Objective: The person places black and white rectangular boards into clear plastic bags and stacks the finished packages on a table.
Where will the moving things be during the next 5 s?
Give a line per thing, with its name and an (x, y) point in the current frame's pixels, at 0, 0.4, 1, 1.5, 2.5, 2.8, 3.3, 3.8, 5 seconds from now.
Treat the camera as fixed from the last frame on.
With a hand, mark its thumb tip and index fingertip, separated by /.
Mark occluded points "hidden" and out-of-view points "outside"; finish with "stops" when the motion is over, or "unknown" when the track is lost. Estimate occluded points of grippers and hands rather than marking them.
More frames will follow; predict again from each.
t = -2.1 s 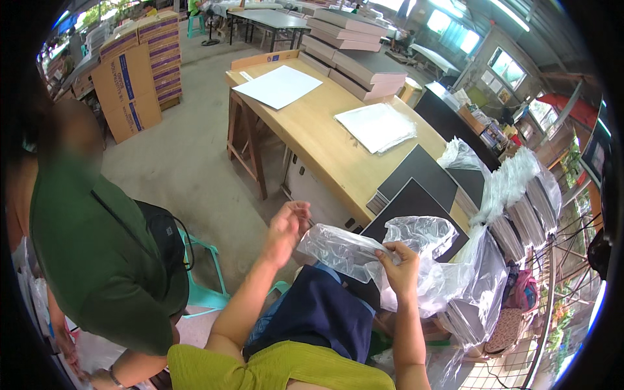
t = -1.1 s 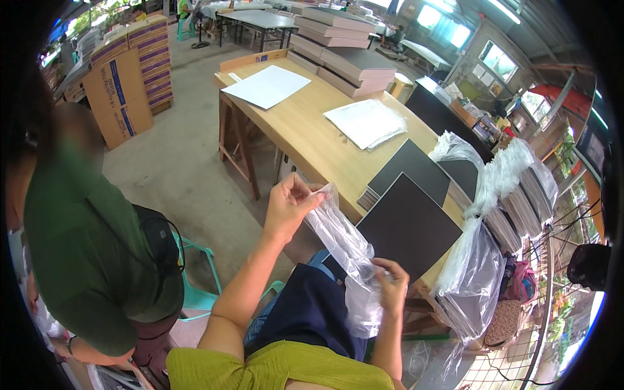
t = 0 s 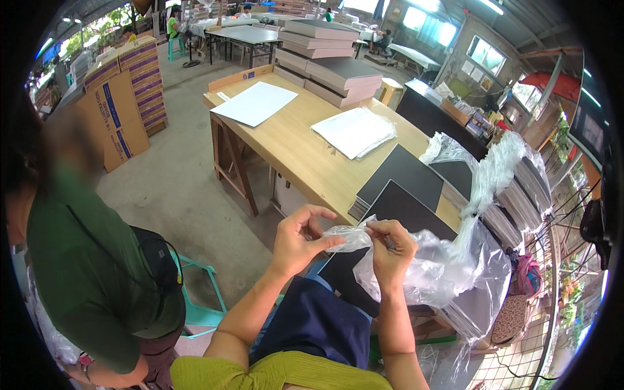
clear plastic bag: (356, 242) (327, 268) (348, 274) (365, 281) (398, 281) (395, 280) (361, 266) (344, 278) (417, 227)
clear plastic bag: (429, 271) (428, 273) (427, 275) (405, 321) hidden hidden hidden hidden (417, 305)
black and white board: (392, 239) (392, 239) (392, 239) (392, 239) (392, 239) (392, 239) (392, 239) (392, 239) (393, 253)
left hand: (343, 241)/(328, 227) (305, 203)/(310, 213) (350, 234)/(343, 231) (351, 230)/(348, 232) (312, 223)/(351, 228) (318, 309)/(351, 301) (289, 250)/(331, 248) (300, 231)/(339, 230) (378, 199)/(393, 178)
right hand: (373, 228)/(373, 226) (371, 315)/(361, 311) (348, 284)/(344, 265) (390, 291)/(407, 254) (398, 308)/(389, 308) (392, 304)/(384, 302) (387, 298)/(382, 295) (392, 297)/(390, 294) (456, 254)/(462, 243)

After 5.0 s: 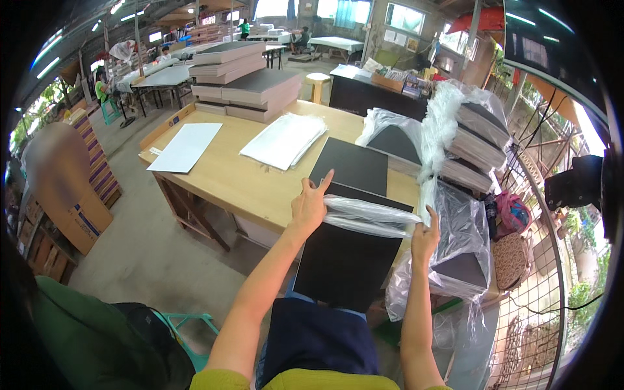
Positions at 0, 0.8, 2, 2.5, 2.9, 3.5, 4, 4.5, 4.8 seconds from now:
clear plastic bag: (369, 216) (361, 235) (364, 267) (370, 260) (364, 260) (342, 303) (321, 359) (319, 353) (321, 349)
clear plastic bag: (400, 291) (408, 290) (414, 312) (426, 300) (409, 306) (413, 298) (398, 364) (390, 353) (381, 328)
black and white board: (351, 252) (351, 263) (364, 279) (366, 274) (361, 272) (344, 304) (322, 351) stops
left hand: (319, 203)/(327, 178) (315, 222)/(320, 220) (296, 251)/(302, 248) (307, 261)/(309, 249) (307, 267)/(311, 257) (289, 289)/(292, 283) (291, 320)/(290, 317) (295, 292)/(292, 291) (291, 270)/(284, 272)
right hand: (422, 228)/(424, 215) (431, 246)/(429, 245) (439, 274)/(441, 272) (436, 283)/(442, 273) (426, 287)/(422, 282) (396, 320)/(397, 312) (376, 352)/(377, 341) (374, 318)/(374, 315) (372, 315)/(372, 311)

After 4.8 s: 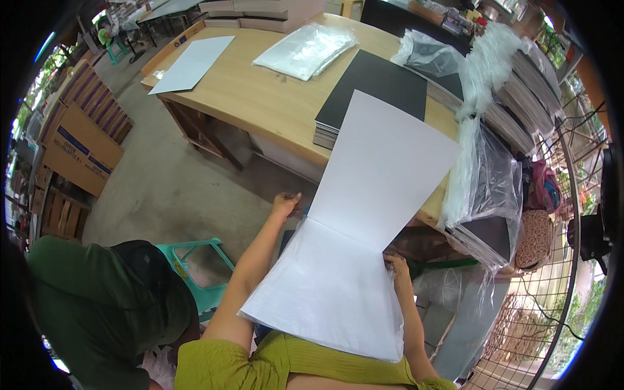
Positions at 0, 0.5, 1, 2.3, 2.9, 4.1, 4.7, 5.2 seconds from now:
clear plastic bag: (327, 291) (330, 299) (335, 312) stops
clear plastic bag: (392, 273) (402, 277) (418, 282) (380, 219) (375, 240) (417, 255) (367, 242) (400, 133)
black and white board: (327, 291) (330, 299) (335, 310) stops
left hand: (303, 195)/(295, 197) (307, 232)/(302, 226) (336, 219)/(338, 202) (404, 177)/(387, 164) (350, 151)/(376, 173) (355, 226)/(351, 258) (308, 175)/(327, 187) (351, 99)/(354, 93)
right hand: (385, 257)/(386, 252) (379, 263)/(380, 262) (431, 264)/(435, 241) (420, 182)/(421, 179) (418, 245)/(405, 230) (453, 263)/(442, 254) (442, 272)/(438, 259) (455, 151)/(461, 145)

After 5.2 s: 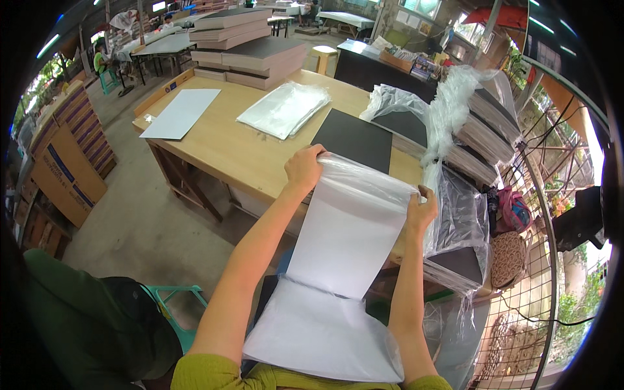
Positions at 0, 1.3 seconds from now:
clear plastic bag: (365, 185) (332, 298)
black and white board: (347, 232) (331, 299)
left hand: (322, 158)/(324, 152) (287, 259)/(286, 261)
right hand: (416, 195)/(421, 189) (373, 302)/(370, 304)

